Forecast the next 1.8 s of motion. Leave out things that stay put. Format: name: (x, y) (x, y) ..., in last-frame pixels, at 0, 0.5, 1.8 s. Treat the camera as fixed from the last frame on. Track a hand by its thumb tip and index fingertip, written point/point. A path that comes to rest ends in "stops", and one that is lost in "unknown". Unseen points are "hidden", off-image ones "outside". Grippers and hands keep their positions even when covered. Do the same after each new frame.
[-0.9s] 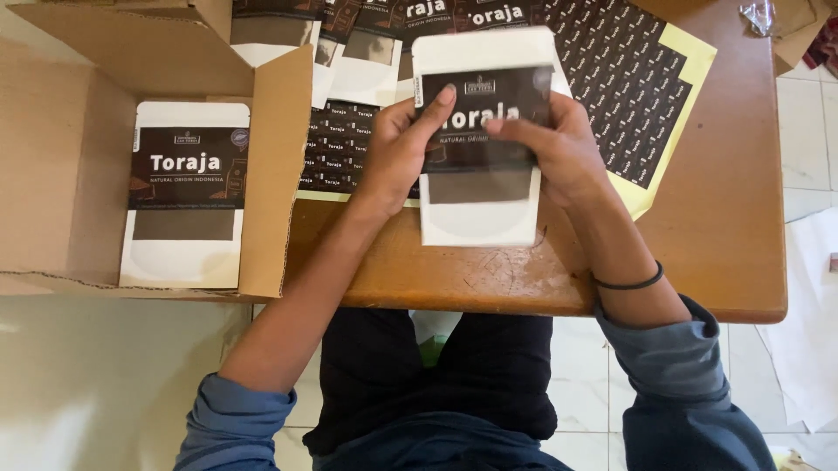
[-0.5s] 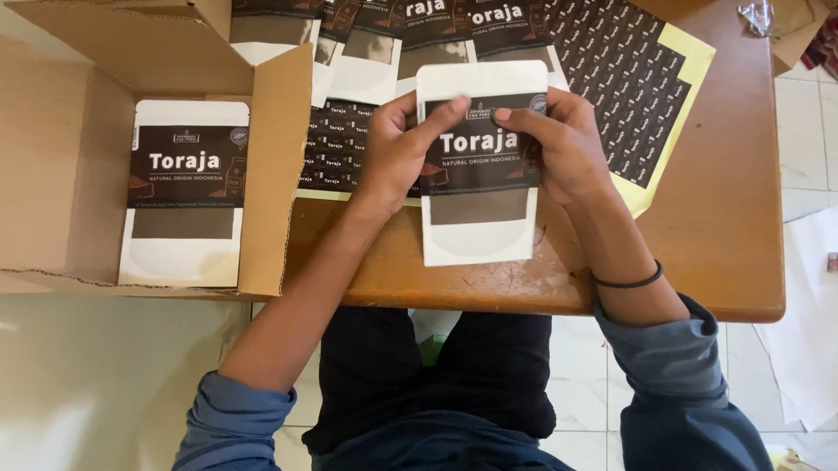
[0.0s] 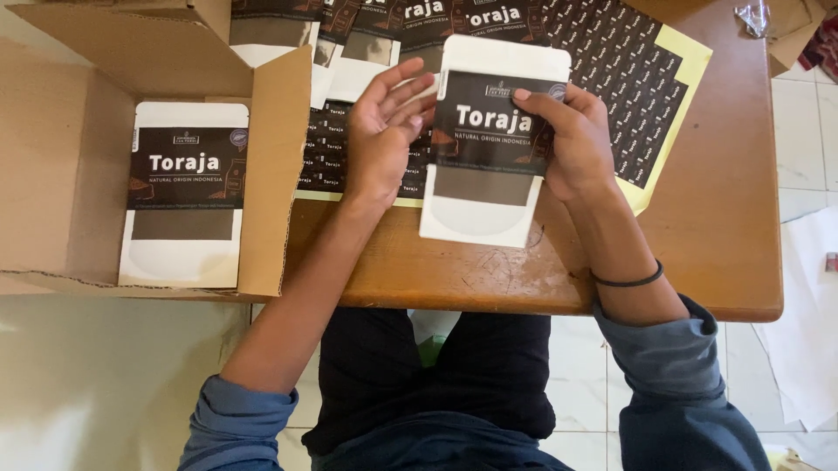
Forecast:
white Toraja pouch with dark label: (492, 140) (466, 100) (268, 196)
left hand: (416, 124)/(417, 68) (412, 76)/(424, 72) (260, 360)/(197, 275)
right hand: (517, 95)/(517, 91) (499, 134)/(488, 111) (457, 205)/(401, 145)

